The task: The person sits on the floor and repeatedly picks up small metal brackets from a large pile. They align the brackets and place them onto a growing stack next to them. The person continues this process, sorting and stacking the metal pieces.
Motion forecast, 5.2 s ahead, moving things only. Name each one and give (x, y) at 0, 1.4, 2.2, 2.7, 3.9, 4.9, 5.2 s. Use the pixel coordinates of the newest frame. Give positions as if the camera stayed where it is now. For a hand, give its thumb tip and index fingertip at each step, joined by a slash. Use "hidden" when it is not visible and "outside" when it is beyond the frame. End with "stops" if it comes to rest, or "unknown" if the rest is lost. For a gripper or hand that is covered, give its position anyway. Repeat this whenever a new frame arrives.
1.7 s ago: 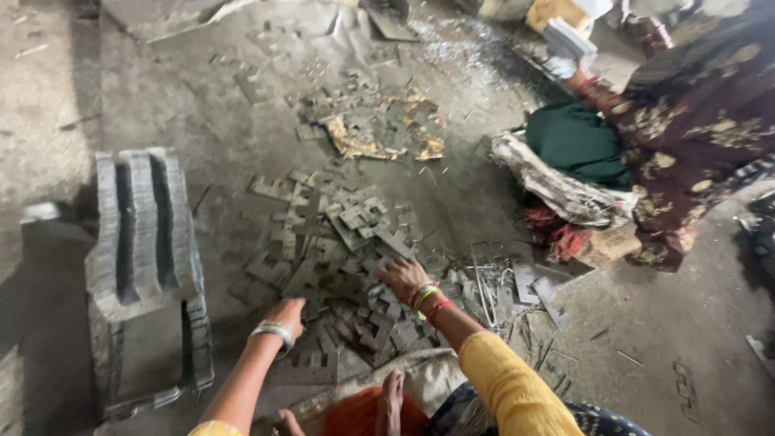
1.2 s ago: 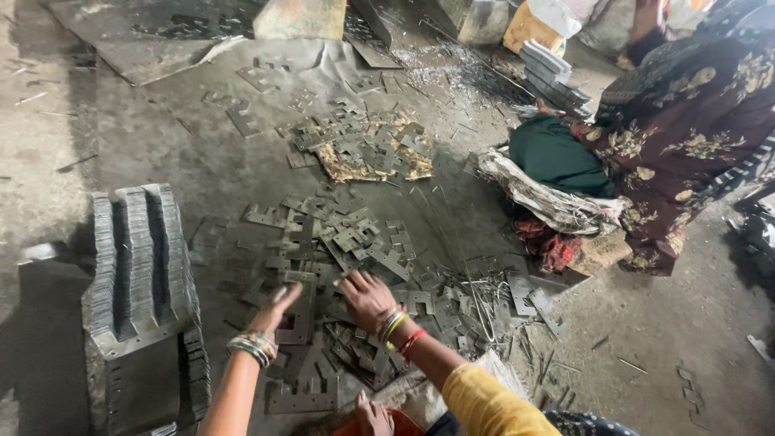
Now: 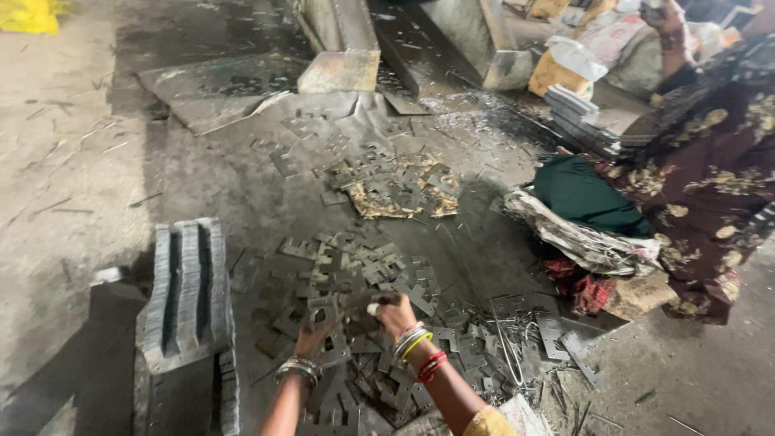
bunch of E-shaped metal plates: (327, 333) (342, 332) (356, 346) (352, 349) (383, 340) (366, 350) (366, 349)
left hand: (333, 316)/(315, 313) (343, 316)/(344, 308) (338, 319)/(344, 315) (330, 318)/(346, 323) (344, 322)/(352, 327) (350, 322)/(355, 321) (353, 319)/(372, 330)
right hand: (371, 308)/(371, 303) (405, 336)/(401, 325) (414, 320)/(415, 312) (421, 350)/(427, 329) (248, 390)/(224, 375) (455, 371)/(469, 352) (453, 373)/(467, 343)

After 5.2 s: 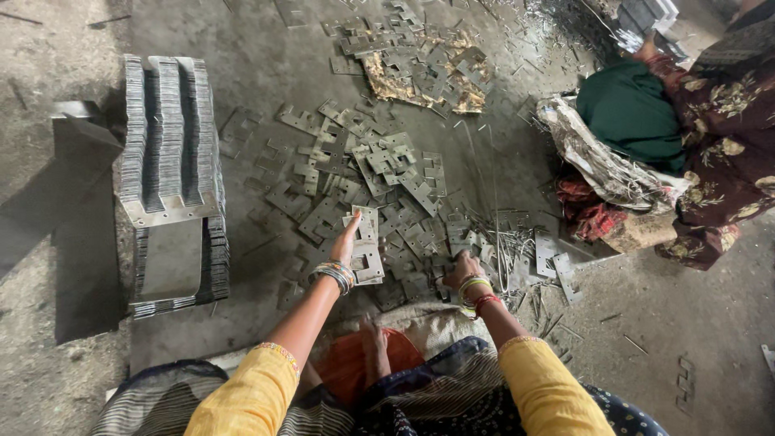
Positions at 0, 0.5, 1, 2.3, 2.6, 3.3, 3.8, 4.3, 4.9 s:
bunch of E-shaped metal plates: (364, 245) (365, 245) (364, 243) (358, 237) (360, 236) (359, 235) (350, 231) (358, 234) (359, 230)
left hand: (355, 213)/(373, 227) (355, 214)/(367, 221) (347, 209)/(368, 216) (334, 200)/(344, 206) (345, 197)/(367, 213) (363, 215)/(368, 213) (360, 216)/(352, 212) (371, 228)/(353, 220) (367, 211)/(356, 209)
right hand: (443, 280)/(463, 255) (449, 279)/(468, 262) (420, 245)/(416, 236) (457, 248)/(469, 244) (452, 255)/(460, 247) (413, 237)/(410, 222) (405, 249)/(391, 227) (381, 269)/(386, 232) (391, 258)/(390, 239)

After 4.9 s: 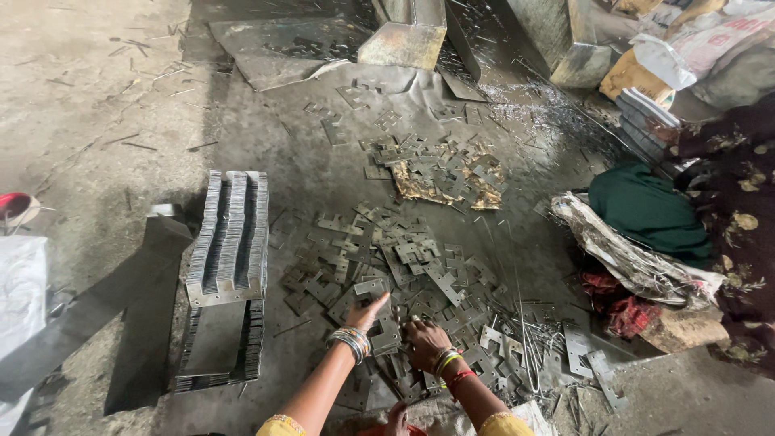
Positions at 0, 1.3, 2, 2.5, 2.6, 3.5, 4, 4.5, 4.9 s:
bunch of E-shaped metal plates: (379, 316) (371, 313) (369, 311) (367, 314) (367, 313) (378, 321) (369, 323) (367, 318) (358, 313)
left hand: (386, 297)/(377, 296) (385, 300)/(366, 302) (349, 281)/(370, 282) (345, 277)/(344, 276) (346, 276)/(352, 272) (366, 291)/(368, 295) (364, 300)/(368, 302) (360, 292)/(369, 292) (358, 288)/(366, 288)
right hand: (410, 345)/(409, 325) (415, 319)/(418, 313) (458, 300)/(465, 286) (446, 287)/(446, 268) (440, 290)/(439, 272) (420, 309)/(418, 282) (410, 315)/(406, 276) (413, 321)/(410, 305) (409, 329)/(408, 315)

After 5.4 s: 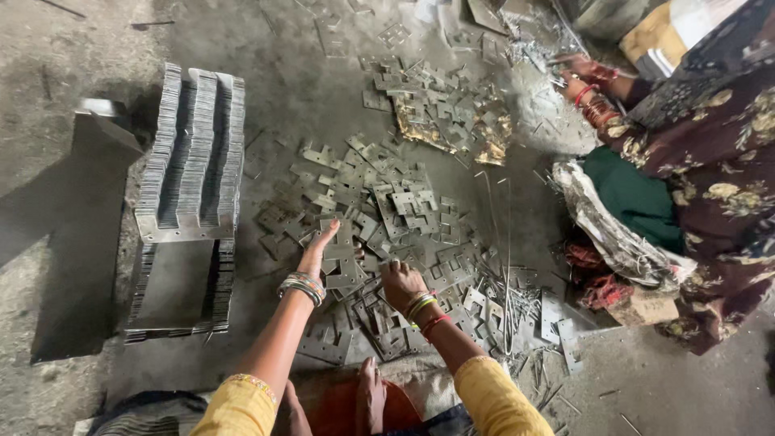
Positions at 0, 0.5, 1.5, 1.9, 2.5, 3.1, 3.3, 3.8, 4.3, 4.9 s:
bunch of E-shaped metal plates: (341, 257) (343, 257) (355, 269) (353, 269) (349, 272) (354, 281) (354, 274) (349, 264) (338, 277) (350, 254)
left hand: (336, 223)/(336, 228) (349, 237)/(343, 244) (342, 235)/(346, 229) (348, 239)/(350, 235) (345, 237)/(350, 233) (350, 244)/(356, 238) (353, 247)/(362, 244) (337, 229)/(346, 224) (338, 245)/(347, 248) (335, 219)/(339, 221)
right hand: (394, 278)/(390, 266) (413, 259)/(410, 248) (415, 310)/(403, 290) (417, 315)/(401, 282) (416, 309)/(403, 285) (409, 289)/(406, 272) (415, 318)/(406, 291) (404, 244)/(412, 221) (429, 205)/(430, 188) (415, 261)/(424, 240)

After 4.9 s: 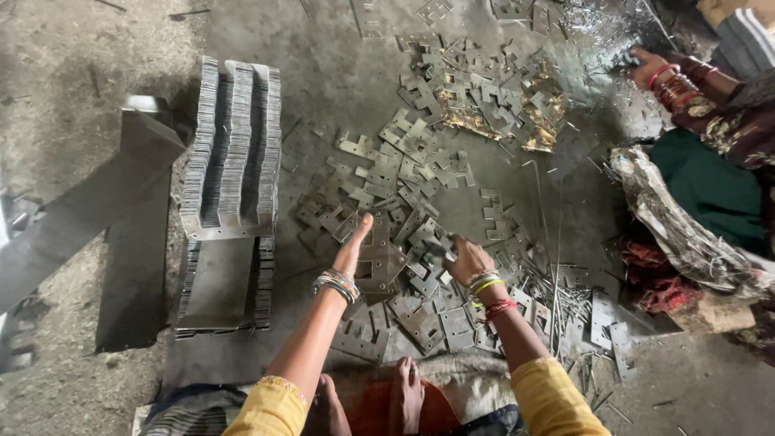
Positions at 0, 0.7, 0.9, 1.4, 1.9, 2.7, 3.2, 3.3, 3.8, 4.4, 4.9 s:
bunch of E-shaped metal plates: (378, 257) (376, 261) (377, 264) (373, 262) (375, 262) (367, 265) (359, 254) (358, 257) (359, 251) (362, 257) (320, 265)
left hand: (364, 222)/(367, 221) (368, 235)/(378, 232) (368, 239)/(382, 234) (371, 238)/(385, 241) (364, 233)/(379, 238) (356, 233)/(371, 242) (347, 234)/(358, 230) (345, 232)/(354, 227) (346, 232)/(359, 232) (363, 235)/(372, 238) (279, 291)/(297, 259)
right hand: (443, 264)/(454, 243) (437, 253)/(419, 241) (442, 248)/(427, 237) (430, 249)/(442, 227) (428, 260)/(415, 240) (421, 234)/(416, 213) (410, 254)/(402, 227) (413, 251)/(405, 226) (430, 242)/(425, 221) (412, 235)/(406, 222) (311, 300)/(340, 250)

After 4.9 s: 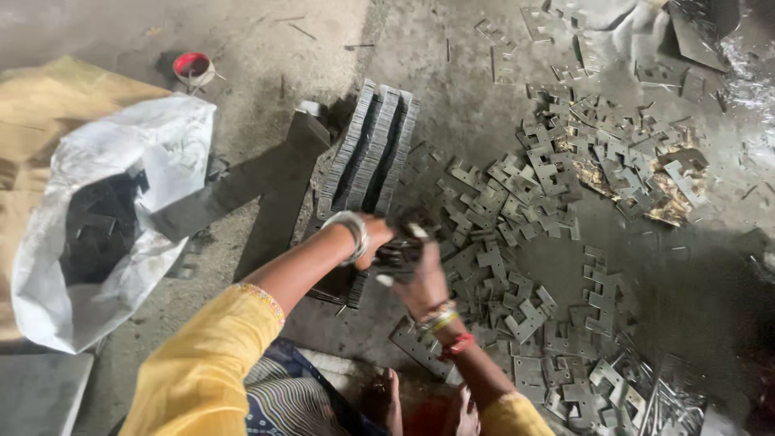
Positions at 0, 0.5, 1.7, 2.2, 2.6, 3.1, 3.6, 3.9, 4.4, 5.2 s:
bunch of E-shaped metal plates: (400, 251) (331, 249) (339, 235) (341, 234) (351, 230) (344, 231) stops
small bunch of E-shaped metal plates: hidden hidden hidden hidden hidden hidden (451, 264) (498, 261) (502, 237) (437, 256)
left hand: (362, 263)/(381, 241) (312, 267)/(309, 197) (313, 249)/(302, 197) (319, 252)/(305, 191) (357, 221)/(347, 159) (437, 295)/(431, 275) (449, 290)/(437, 274) (487, 260)/(478, 257) (477, 229)/(473, 235) (444, 242)/(435, 241)
right hand: (386, 277)/(419, 240) (362, 278)/(365, 241) (342, 257)/(388, 221) (348, 256)/(387, 219) (532, 273)/(538, 259) (525, 288)/(537, 288) (519, 286)/(530, 281) (522, 277)/(522, 270) (526, 262)/(537, 242) (508, 293)/(526, 284)

